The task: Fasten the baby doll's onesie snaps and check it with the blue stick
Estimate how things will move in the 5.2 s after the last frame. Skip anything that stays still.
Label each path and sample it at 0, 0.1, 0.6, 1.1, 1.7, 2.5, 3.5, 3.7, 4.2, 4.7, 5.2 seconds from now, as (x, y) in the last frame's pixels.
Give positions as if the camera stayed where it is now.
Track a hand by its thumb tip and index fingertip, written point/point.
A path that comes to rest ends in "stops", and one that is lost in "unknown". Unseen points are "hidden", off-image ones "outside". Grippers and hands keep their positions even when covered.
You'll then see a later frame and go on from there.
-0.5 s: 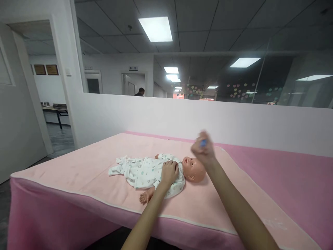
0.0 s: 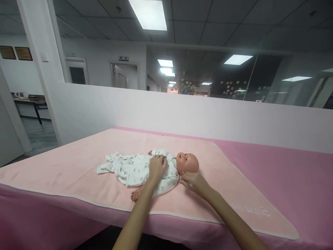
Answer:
left hand: (165, 160)/(167, 159) (166, 161)/(167, 160) (168, 163)/(171, 163) (165, 160)/(168, 161) (164, 161)/(167, 159) (155, 156)/(158, 155) (154, 164)/(155, 164) (154, 162)/(156, 164) (156, 165)/(157, 163) (151, 164)/(152, 164) (143, 163)/(145, 163)

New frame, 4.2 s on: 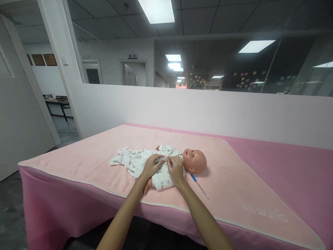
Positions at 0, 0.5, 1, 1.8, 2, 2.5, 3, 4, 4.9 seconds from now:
left hand: (164, 160)/(166, 158) (160, 159)/(160, 159) (153, 157)/(154, 158) (153, 158)/(156, 157) (152, 159)/(156, 158) (155, 158)/(157, 157) (154, 156)/(156, 155) (153, 148)/(158, 143) (176, 156)/(179, 154)
right hand: (168, 159)/(165, 159) (169, 160)/(166, 160) (171, 159)/(168, 158) (170, 159)/(168, 159) (170, 159)/(167, 159) (171, 159)/(168, 159) (171, 159)/(168, 158) (174, 162)/(171, 156) (198, 181)/(200, 176)

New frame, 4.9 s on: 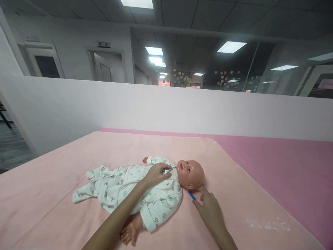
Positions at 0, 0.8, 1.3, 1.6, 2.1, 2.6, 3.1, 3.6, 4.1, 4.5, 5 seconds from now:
blue-tipped stick: (195, 199) (201, 182) (205, 172) (207, 172) (209, 172) (225, 172) (229, 176) (213, 174) hidden hidden hidden
baby doll in white patterned onesie: (143, 187) (147, 191) (149, 192) (148, 192) (149, 191) (159, 190) stops
left hand: (170, 173)/(173, 169) (171, 173)/(172, 169) (171, 174)/(172, 170) (174, 176)/(173, 170) (178, 181)/(171, 176) (192, 176)/(187, 178) (186, 164)/(185, 166) (190, 172)/(188, 173) (186, 160)/(187, 166) (174, 161)/(178, 154) (175, 163)/(173, 162)

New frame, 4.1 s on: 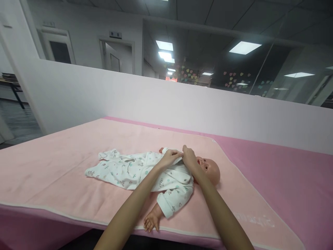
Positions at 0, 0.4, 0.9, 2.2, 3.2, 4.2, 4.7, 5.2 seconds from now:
left hand: (183, 151)/(183, 157) (171, 153)/(176, 147) (173, 154)/(171, 154) (171, 155)/(171, 151) stops
right hand: (181, 153)/(181, 153) (185, 157)/(181, 157) (184, 158)/(180, 160) (199, 154)/(197, 157) (209, 158)/(204, 158) (210, 157)/(205, 158) (211, 157)/(208, 153) (210, 157)/(207, 159)

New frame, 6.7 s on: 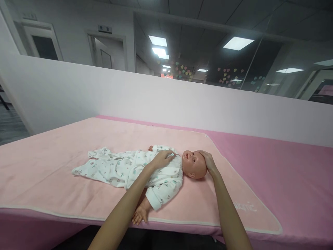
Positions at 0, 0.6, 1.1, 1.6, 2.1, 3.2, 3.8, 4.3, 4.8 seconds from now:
blue-tipped stick: hidden hidden (178, 153) (179, 159) (201, 190) stops
left hand: (176, 156)/(179, 155) (167, 147)/(169, 146) (167, 147)/(169, 147) (171, 151)/(173, 150) (173, 157)/(176, 156) (173, 156)/(176, 157) (171, 159)/(175, 158) (173, 161)/(174, 159) (170, 154)/(172, 149)
right hand: (200, 151)/(196, 153) (171, 154)/(172, 158) (187, 151)/(186, 154) (198, 163)/(198, 159) (210, 195)/(210, 192) (174, 160)/(172, 157) (175, 160)/(172, 158) (177, 160)/(174, 159) (175, 161)/(172, 156)

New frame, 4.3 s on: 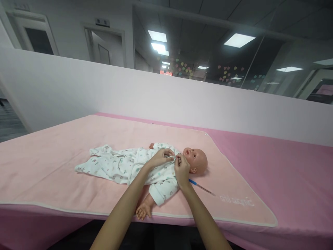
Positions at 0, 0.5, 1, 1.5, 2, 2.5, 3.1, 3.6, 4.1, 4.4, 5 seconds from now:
left hand: (174, 159)/(176, 157) (171, 152)/(173, 147) (165, 161)/(166, 159) (164, 160)/(166, 159) (162, 159)/(167, 157) (162, 159)/(162, 160) (162, 157)/(164, 159) (155, 153)/(153, 161) (149, 165)/(152, 164) stops
right hand: (178, 158)/(175, 157) (176, 158)/(173, 154) (170, 157)/(165, 156) (167, 158)/(166, 159) (167, 158)/(166, 159) (167, 158)/(165, 160) (168, 158)/(166, 157) (172, 157)/(167, 155) (153, 161)/(152, 163) (155, 162)/(154, 165) (155, 162)/(154, 165)

